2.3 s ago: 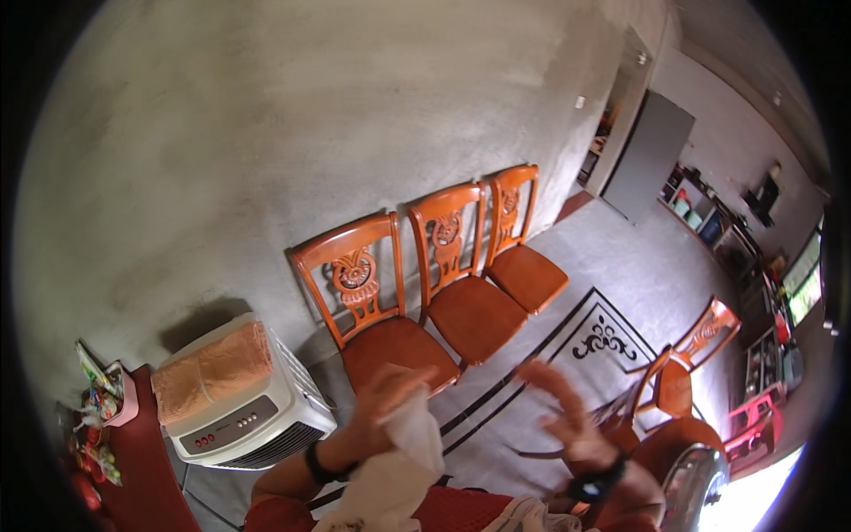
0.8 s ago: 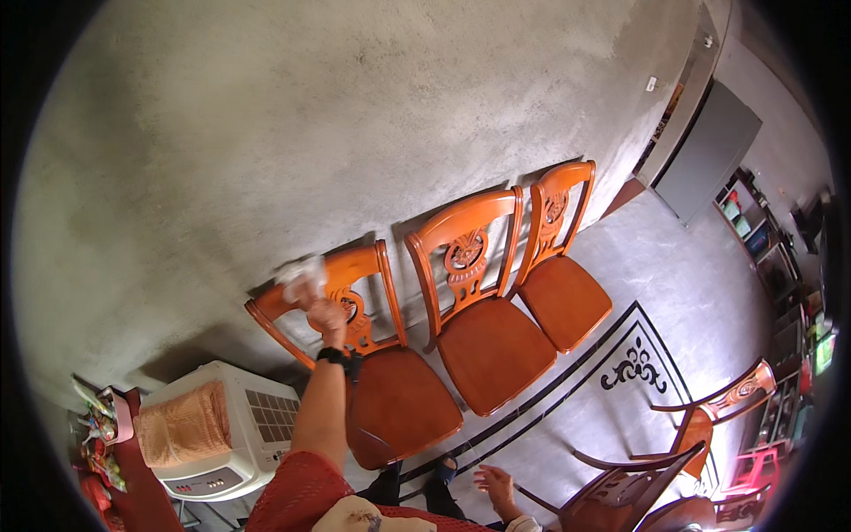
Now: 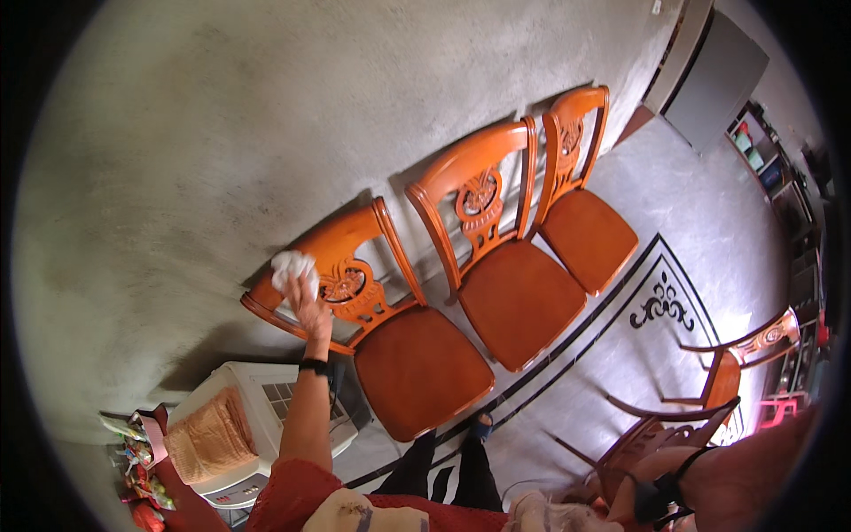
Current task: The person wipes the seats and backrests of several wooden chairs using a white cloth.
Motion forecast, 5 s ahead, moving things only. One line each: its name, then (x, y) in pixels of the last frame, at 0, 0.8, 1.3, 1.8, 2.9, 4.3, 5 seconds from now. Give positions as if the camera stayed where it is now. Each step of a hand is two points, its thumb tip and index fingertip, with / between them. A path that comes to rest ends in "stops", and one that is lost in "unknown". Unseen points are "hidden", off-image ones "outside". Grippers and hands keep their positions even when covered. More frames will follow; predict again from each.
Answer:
white cloth: (294, 273) (378, 359) (433, 331) (380, 355) (413, 315) (387, 308) (380, 344)
left hand: (319, 296)/(307, 268) (373, 362)/(372, 346) (444, 341)/(450, 329) (378, 364)/(381, 346) (406, 319)/(406, 303) (378, 308)/(383, 306) (376, 345)/(367, 339)

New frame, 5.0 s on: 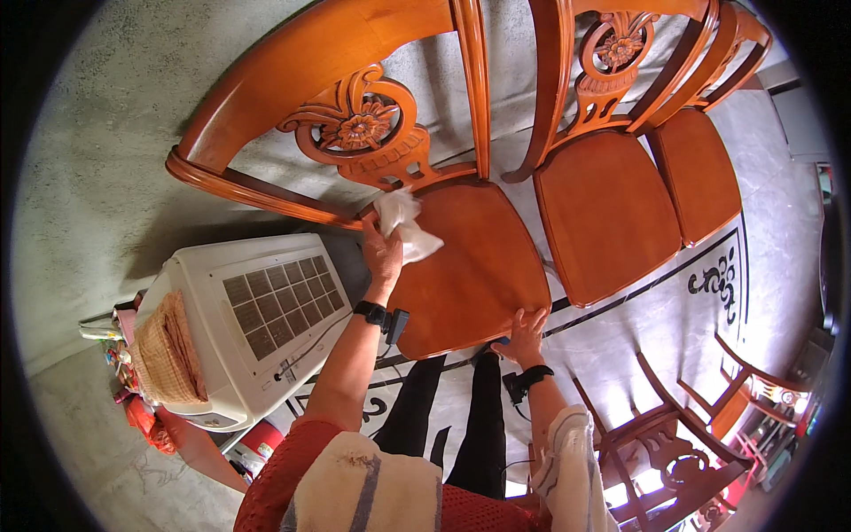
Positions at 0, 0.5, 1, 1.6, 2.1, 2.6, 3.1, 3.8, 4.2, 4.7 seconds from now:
white cloth: (404, 223) (418, 216) (411, 205) (411, 141) (418, 145) (427, 163) (335, 170) (358, 166) (366, 177) (399, 195)
left hand: (399, 224)/(386, 212) (405, 209)/(397, 194) (406, 200)/(396, 185) (412, 154)/(402, 132) (410, 158)/(398, 139) (417, 175)/(408, 140) (337, 194)/(325, 180) (356, 184)/(349, 158) (344, 185)/(342, 156) (359, 179)/(355, 166)

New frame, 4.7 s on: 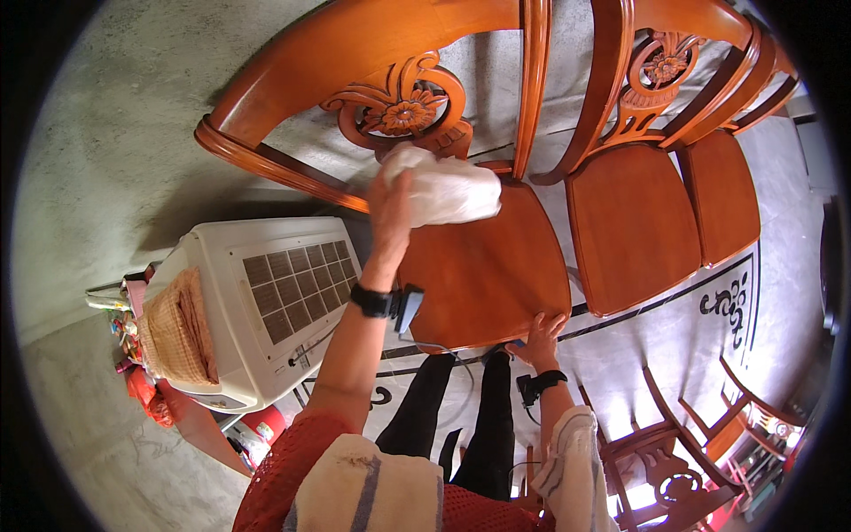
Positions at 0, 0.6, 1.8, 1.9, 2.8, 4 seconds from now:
white cloth: (439, 188) (393, 132) (443, 232) (431, 220) (237, 145) (408, 203)
left hand: (400, 167)/(395, 153) (395, 152)/(391, 122) (434, 215)/(431, 198) (426, 211)/(423, 194) (251, 151)/(216, 154) (410, 220)/(394, 200)

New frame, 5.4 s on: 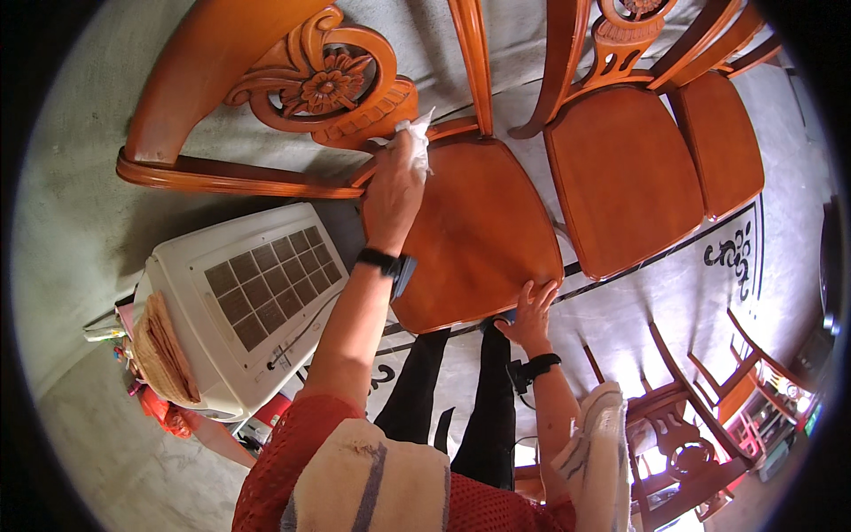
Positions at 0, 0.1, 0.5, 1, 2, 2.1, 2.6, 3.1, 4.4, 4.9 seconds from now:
white cloth: (416, 140) (422, 150) (390, 169) (409, 215) (473, 244) (462, 277) (449, 155) (417, 202) (403, 179) (418, 309)
left hand: (413, 166)/(403, 141) (420, 154)/(413, 142) (392, 181)/(383, 153) (417, 231)/(414, 200) (488, 268)/(487, 245) (470, 288)/(475, 272) (487, 157)/(476, 139) (428, 215)/(425, 199) (402, 204)/(394, 184) (435, 326)/(424, 311)
right hand: (498, 324)/(533, 281) (498, 323)/(533, 280) (499, 322)/(534, 280) (501, 319)/(533, 280) (578, 265)/(601, 244) stops

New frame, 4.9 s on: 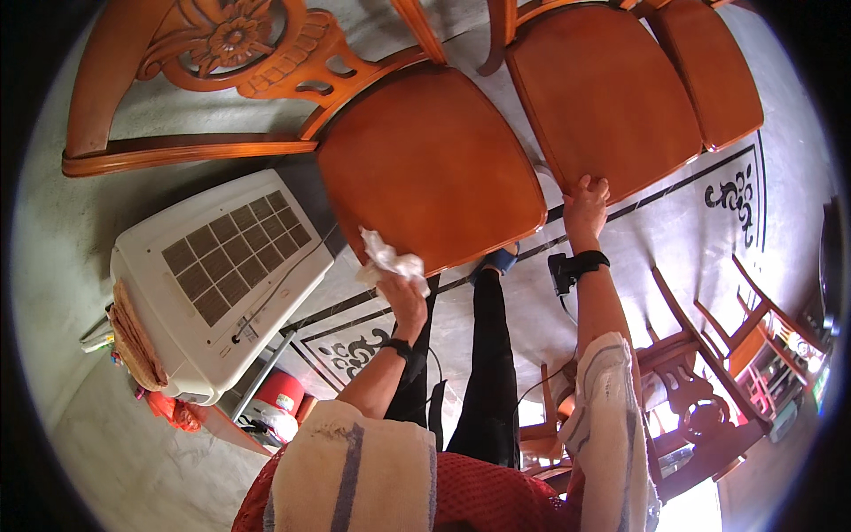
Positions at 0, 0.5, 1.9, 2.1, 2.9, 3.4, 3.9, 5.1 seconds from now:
white cloth: (392, 263) (519, 200) (641, 194) (643, 188) (505, 76) (638, 151) (645, 67) (649, 162)
left hand: (413, 280)/(399, 264) (536, 234)/(551, 225) (623, 207)/(640, 174) (633, 210)/(656, 182) (522, 105)/(513, 91) (639, 163)/(646, 144) (656, 91)/(653, 76) (649, 183)/(668, 173)
right hand: (567, 198)/(587, 176) (571, 276)/(589, 256) (591, 327)/(598, 316) (618, 309)/(628, 298) (631, 311)/(648, 295) (627, 306)/(641, 295) (620, 305)/(634, 298) (618, 305)/(632, 299)

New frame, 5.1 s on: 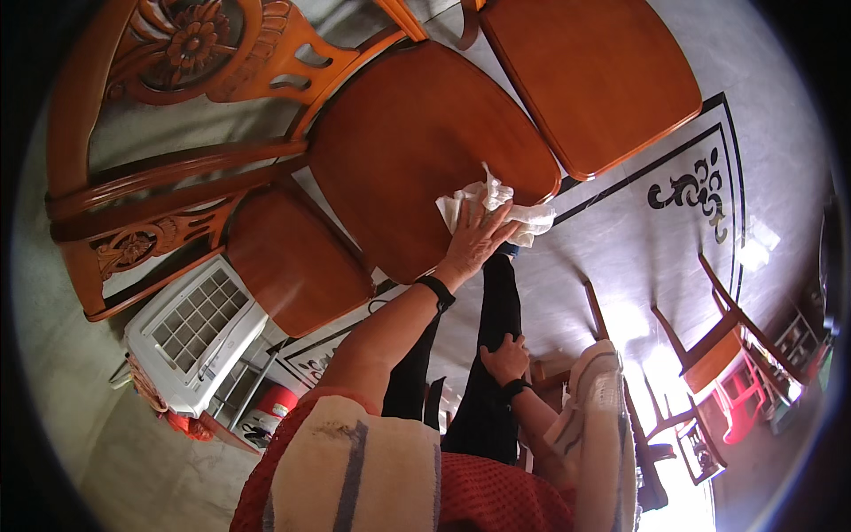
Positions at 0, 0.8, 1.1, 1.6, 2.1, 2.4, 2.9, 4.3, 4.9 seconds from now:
white cloth: (495, 210) (409, 236) (331, 151) (503, 195) (379, 116) (341, 107) (390, 43) (325, 120) (368, 73)
left hand: (498, 233)/(520, 219) (412, 249)/(413, 229) (351, 174)/(332, 162) (521, 227)/(540, 219) (390, 135)/(376, 113) (367, 99)/(352, 97) (390, 57)/(378, 37) (319, 137)/(317, 128) (342, 58)/(338, 55)

